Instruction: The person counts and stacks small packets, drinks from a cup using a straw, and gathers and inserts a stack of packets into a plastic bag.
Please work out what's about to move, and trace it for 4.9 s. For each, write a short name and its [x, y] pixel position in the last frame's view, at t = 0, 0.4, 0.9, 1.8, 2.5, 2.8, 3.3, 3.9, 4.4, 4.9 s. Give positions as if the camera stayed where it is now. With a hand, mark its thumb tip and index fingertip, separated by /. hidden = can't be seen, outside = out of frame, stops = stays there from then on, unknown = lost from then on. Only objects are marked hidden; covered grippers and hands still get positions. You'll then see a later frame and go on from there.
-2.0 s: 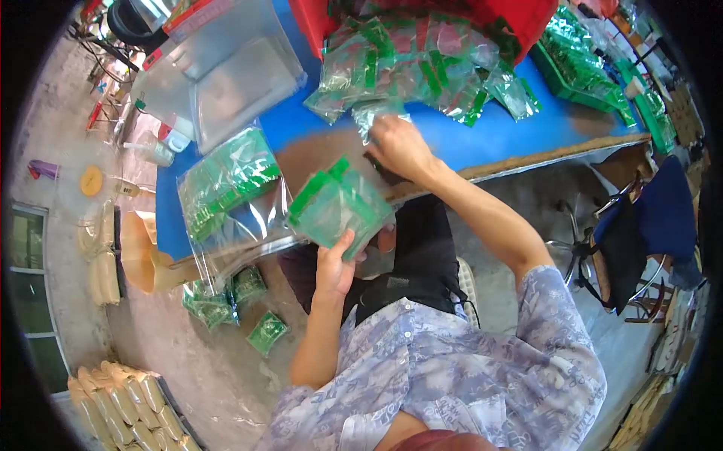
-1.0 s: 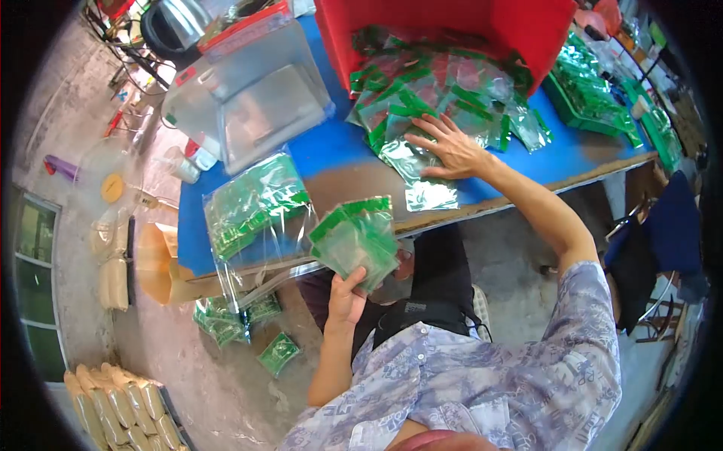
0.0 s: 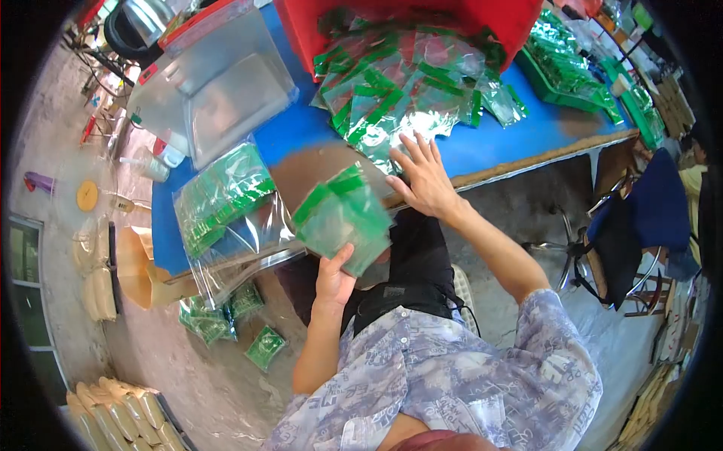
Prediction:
stack of green packets: [342, 218] [344, 218] [335, 224] [346, 225] [346, 221] [340, 223] [345, 224] [332, 228] [333, 228] [317, 230]
left hand: [350, 246]/[349, 228] [351, 242]/[349, 225] [345, 251]/[342, 230] [349, 257]/[343, 230] [349, 253]/[347, 230] [345, 252]/[347, 231] [348, 254]/[351, 234] [309, 242]/[334, 223] [341, 249]/[333, 230] [327, 259]/[320, 237]
right hand: [395, 171]/[398, 149] [407, 149]/[415, 128] [372, 158]/[372, 132] [372, 213]/[365, 211] [401, 128]/[410, 104] [387, 234]/[377, 213] [393, 168]/[398, 132] [376, 237]/[339, 223] [368, 169]/[357, 147] [349, 196]/[347, 191]

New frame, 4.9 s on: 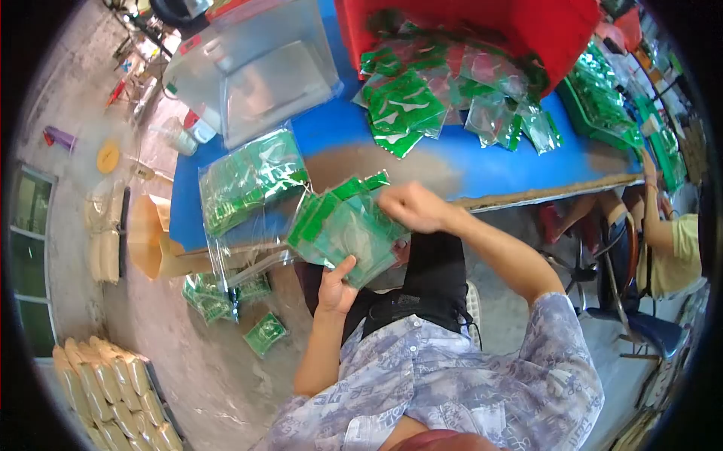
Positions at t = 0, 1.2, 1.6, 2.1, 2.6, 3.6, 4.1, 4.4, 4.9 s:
stack of green packets: [347, 229] [340, 252] [359, 221] [362, 230] [385, 232] [337, 241] [353, 239] [344, 239] [352, 233]
left hand: [353, 259]/[347, 236] [335, 290]/[332, 257] [355, 251]/[365, 232] [345, 266]/[351, 242] [353, 267]/[357, 242] [336, 278]/[337, 249] [348, 272]/[349, 245] [345, 275]/[343, 247] [357, 260]/[354, 238]
right hand: [385, 199]/[382, 194] [393, 233]/[382, 204] [419, 203]/[402, 207] [414, 233]/[396, 240] [435, 209]/[425, 213] [393, 221]/[393, 214] [384, 195]/[386, 211] [377, 166]/[380, 136] [401, 179]/[399, 147]

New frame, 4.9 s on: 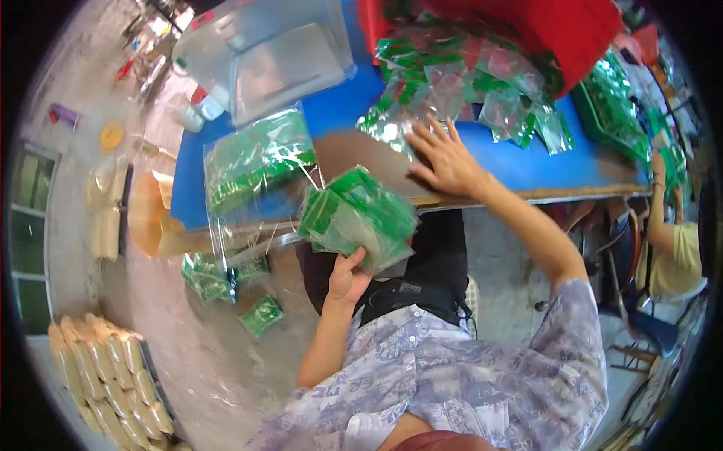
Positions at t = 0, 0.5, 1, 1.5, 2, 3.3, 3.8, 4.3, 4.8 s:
stack of green packets: [358, 219] [346, 212] [392, 140] [387, 139] [384, 149] [386, 265] [410, 137] [420, 138] [420, 140]
left hand: [361, 247]/[360, 224] [369, 240]/[361, 213] [400, 179]/[368, 122] [395, 169]/[353, 108] [401, 186]/[370, 132] [373, 257]/[369, 227] [285, 222]/[281, 186] [280, 219]/[274, 195] [272, 235]/[261, 205]
right hand: [411, 166]/[412, 134] [378, 235]/[385, 162] [398, 186]/[410, 121] [392, 184]/[401, 120] [397, 188]/[404, 132] [396, 277]/[403, 213] [412, 159]/[445, 115] [420, 161]/[457, 120] [422, 160]/[460, 120]

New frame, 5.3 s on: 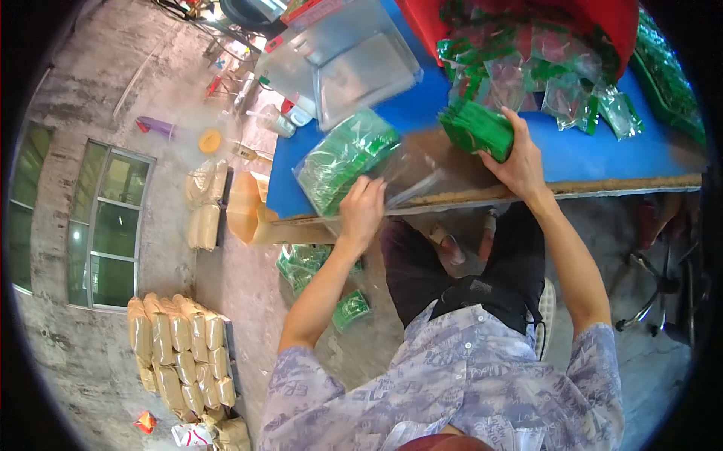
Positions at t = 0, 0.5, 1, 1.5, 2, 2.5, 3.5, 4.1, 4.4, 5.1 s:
stack of green packets: [477, 130] [481, 125] [433, 159] [427, 150] [379, 147] [375, 152] [403, 135] [411, 129] [435, 123] hidden
large clear plastic bag of packets: [356, 167] [376, 171] [372, 167] [370, 168] [364, 173] [383, 172] [411, 162] [414, 160] [428, 160] [420, 160]
left hand: [383, 187]/[381, 183] [401, 186]/[399, 176] [374, 161]/[370, 155] [390, 166]/[387, 161] [410, 163]/[407, 154] [324, 158]/[340, 147] [372, 195]/[367, 164] [382, 189]/[373, 156] [393, 164]/[380, 140] [418, 245]/[367, 219]
right hand: [486, 151]/[507, 108] [485, 142]/[521, 98] [438, 152]/[436, 152] [430, 139]/[431, 138] [382, 145]/[380, 144] [376, 141]/[408, 140] [420, 168]/[435, 136] [417, 186]/[431, 138] [431, 192]/[434, 192] [417, 229]/[401, 212]

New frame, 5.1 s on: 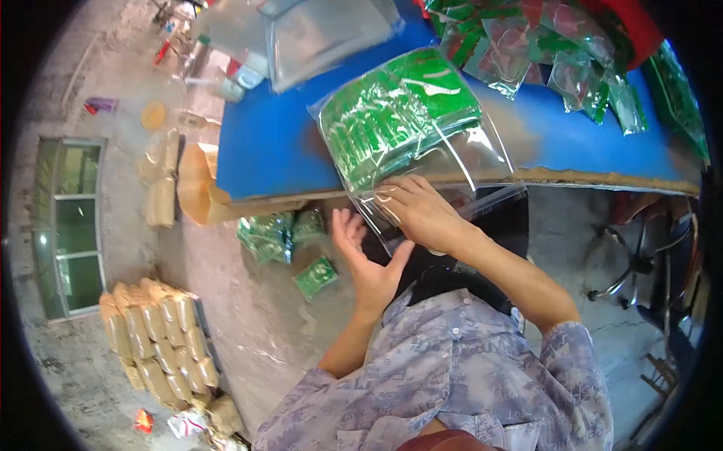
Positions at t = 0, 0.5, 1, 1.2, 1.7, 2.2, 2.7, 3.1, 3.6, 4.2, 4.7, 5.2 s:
large clear plastic bag of packets: [401, 130] [384, 128] [394, 131] [401, 131] [406, 131] [423, 137] [439, 134] [434, 140] [403, 141] [341, 70] [368, 108] [373, 148]
left hand: [402, 240]/[338, 211] [388, 245]/[361, 225] [388, 248]/[368, 227] [375, 246]/[360, 231] [360, 248]/[349, 237] [354, 125]/[334, 103] [435, 138]/[426, 86] [339, 172]/[343, 161] [354, 216]/[361, 210] [194, 91]/[208, 79] [230, 94]/[245, 91] [259, 171]/[276, 173]
right hand: [399, 217]/[380, 198] [387, 210]/[372, 196] [382, 203]/[370, 191] [375, 248]/[368, 236] [376, 254]/[376, 243] [389, 280]/[389, 266] [623, 254]/[617, 256] [533, 179]/[528, 168] [512, 181]/[508, 173] outside outside/[479, 3] [466, 105]/[485, 133]

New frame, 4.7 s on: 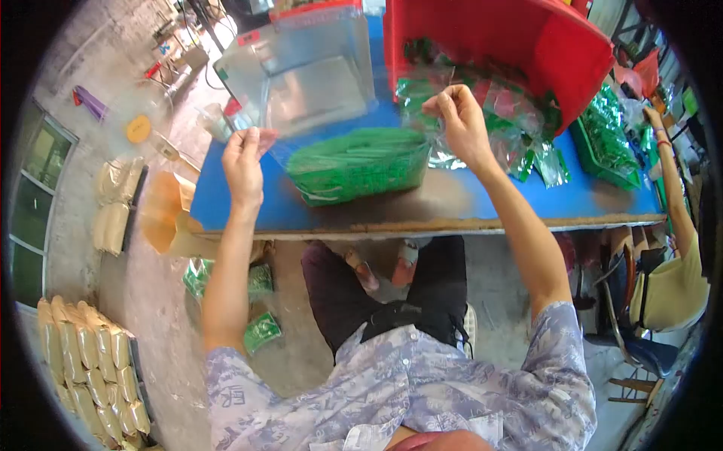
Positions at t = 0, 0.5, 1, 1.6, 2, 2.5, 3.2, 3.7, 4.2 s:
large clear plastic bag of packets: [356, 160] [355, 188] [356, 202] [365, 200] [344, 235] [265, 310] [242, 282] stops
left hand: [251, 128]/[261, 130] [257, 196]/[268, 202] [287, 210]/[290, 227] [320, 178]/[292, 167] [310, 247]/[307, 241] [261, 315]/[274, 302] [274, 286]/[267, 289] [222, 141]/[194, 143] [229, 130]/[213, 124]
right hand: [440, 92]/[437, 97] [418, 168]/[430, 188] [412, 195]/[419, 215] [365, 171]/[380, 152] [387, 178]/[388, 184] [338, 286]/[343, 287] [393, 250]/[395, 251] [420, 198]/[427, 194] [441, 197]/[445, 203]

